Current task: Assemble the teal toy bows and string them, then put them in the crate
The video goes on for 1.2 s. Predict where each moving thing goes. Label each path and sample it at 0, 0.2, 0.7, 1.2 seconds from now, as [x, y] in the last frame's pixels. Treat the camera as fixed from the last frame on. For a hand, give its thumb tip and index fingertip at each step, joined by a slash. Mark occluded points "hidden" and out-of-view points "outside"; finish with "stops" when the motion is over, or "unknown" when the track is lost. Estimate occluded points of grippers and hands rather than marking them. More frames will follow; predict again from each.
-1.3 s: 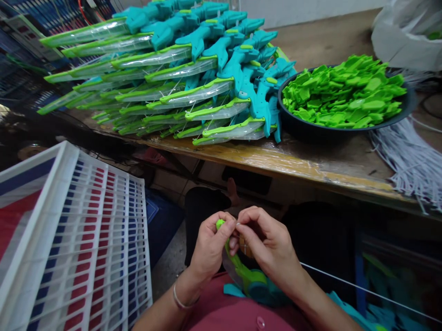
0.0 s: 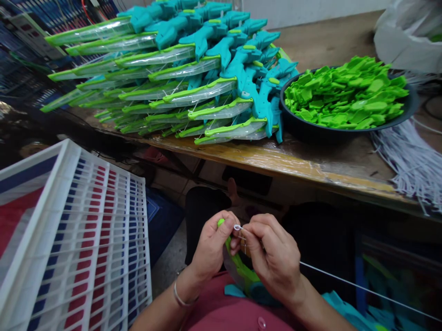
teal toy bow with green tips: [267, 297] [267, 298] [272, 299] [295, 300]
white bow string: [338, 279] [340, 282] [344, 285] [366, 293]
right hand: [250, 229]/[244, 234] [250, 232]/[245, 235] [239, 228]/[236, 232] [271, 230]/[271, 241]

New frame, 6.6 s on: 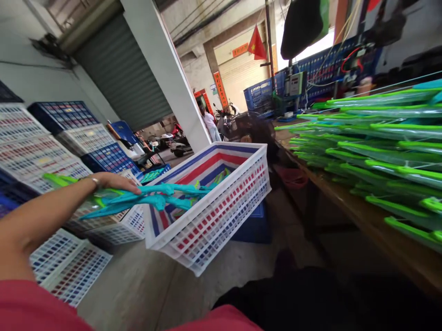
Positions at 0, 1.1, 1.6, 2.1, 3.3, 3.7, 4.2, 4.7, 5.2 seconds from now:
teal toy bow with green tips: [160, 196] [207, 191] outside outside outside outside outside outside outside
teal toy bow with green tips: [173, 202] [215, 199] outside outside stops
left hand: [146, 190]/[138, 197] [180, 242]/[192, 208] outside outside outside outside outside outside outside

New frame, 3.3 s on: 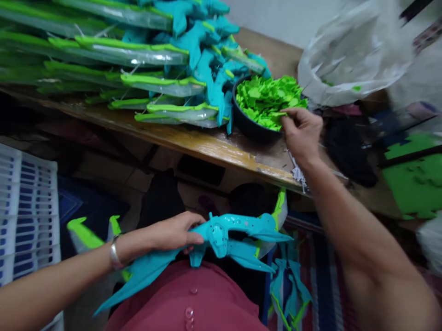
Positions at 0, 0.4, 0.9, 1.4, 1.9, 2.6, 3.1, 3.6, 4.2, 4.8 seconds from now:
teal toy bow with green tips: [218, 234] [220, 256] [218, 249] [212, 232] [209, 231] [212, 229] [209, 237] [204, 232] [184, 220] [171, 215]
small green plastic cap: hidden hidden [278, 120] [278, 124] [220, 232] [218, 242] [212, 252] [206, 242] [182, 223] hidden
left hand: [205, 243]/[206, 238] [205, 268]/[208, 252] [210, 263]/[212, 248] [210, 239]/[205, 236] [212, 238]/[205, 235] [220, 238]/[208, 238] [212, 251]/[204, 246] [208, 239]/[200, 237] [180, 234]/[183, 185] unknown
right hand: [284, 117]/[279, 112] [282, 112]/[281, 113] [277, 124]/[270, 117] [285, 122]/[283, 116] [231, 249]/[220, 247] [226, 258]/[219, 252] [205, 260]/[204, 240] [200, 248]/[201, 238] [281, 190]/[276, 191] [277, 159]/[271, 160]

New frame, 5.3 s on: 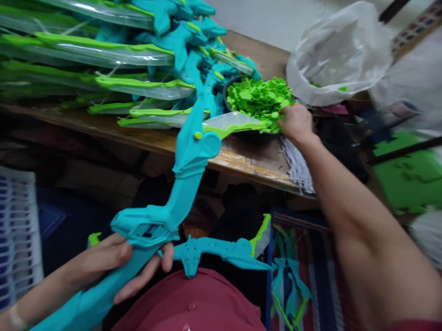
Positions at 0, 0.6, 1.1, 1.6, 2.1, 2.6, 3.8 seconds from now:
teal toy bow with green tips: [146, 227] [149, 220] [172, 235] [176, 245] [181, 248] [176, 244] [186, 232]
small green plastic cap: [279, 116] [261, 122] [173, 251] [181, 251] [185, 255] [178, 251] [183, 234]
left hand: [137, 245]/[171, 264] [137, 234]/[155, 248] [172, 258]/[185, 244] [184, 280]/[186, 260] [193, 281]/[179, 267] [184, 264]/[172, 262] [174, 230]/[184, 217]
right hand: [282, 121]/[281, 117] [258, 126]/[263, 115] [177, 252]/[172, 249] [181, 256]/[176, 239] [177, 281]/[191, 243] [172, 256]/[188, 245] [295, 174]/[291, 173]

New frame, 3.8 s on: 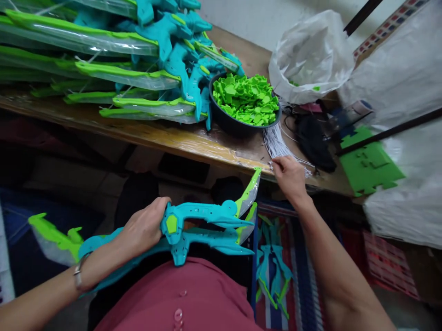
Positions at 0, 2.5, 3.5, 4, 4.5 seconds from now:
teal toy bow with green tips: [174, 222] [167, 267] stops
small green plastic cap: [171, 223] [163, 280] [166, 277] stops
white bow string: [273, 162] [163, 318] [261, 214] stops
left hand: [162, 221]/[172, 208] [154, 294]/[169, 258] [150, 281]/[159, 248] stops
right hand: [273, 163]/[270, 162] [259, 184]/[258, 179] [265, 182]/[262, 185] stops

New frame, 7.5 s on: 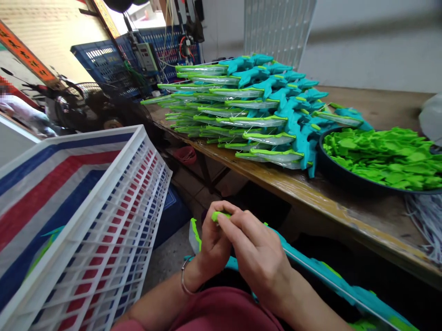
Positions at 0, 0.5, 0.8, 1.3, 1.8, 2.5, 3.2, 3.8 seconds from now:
teal toy bow with green tips: [307, 267] [342, 279] [348, 284] [335, 278] [336, 281] [334, 277] [329, 273] [328, 272]
white bow string: hidden [350, 255] [373, 257] [354, 258] [352, 264] [343, 255] [338, 253] [336, 250]
right hand: [226, 234]/[215, 222] [237, 215]/[232, 210] [267, 198]/[263, 201] [245, 208]/[241, 213] [234, 214]/[245, 217] [241, 214]/[238, 221] [243, 214]/[237, 217] [241, 215]/[240, 211]

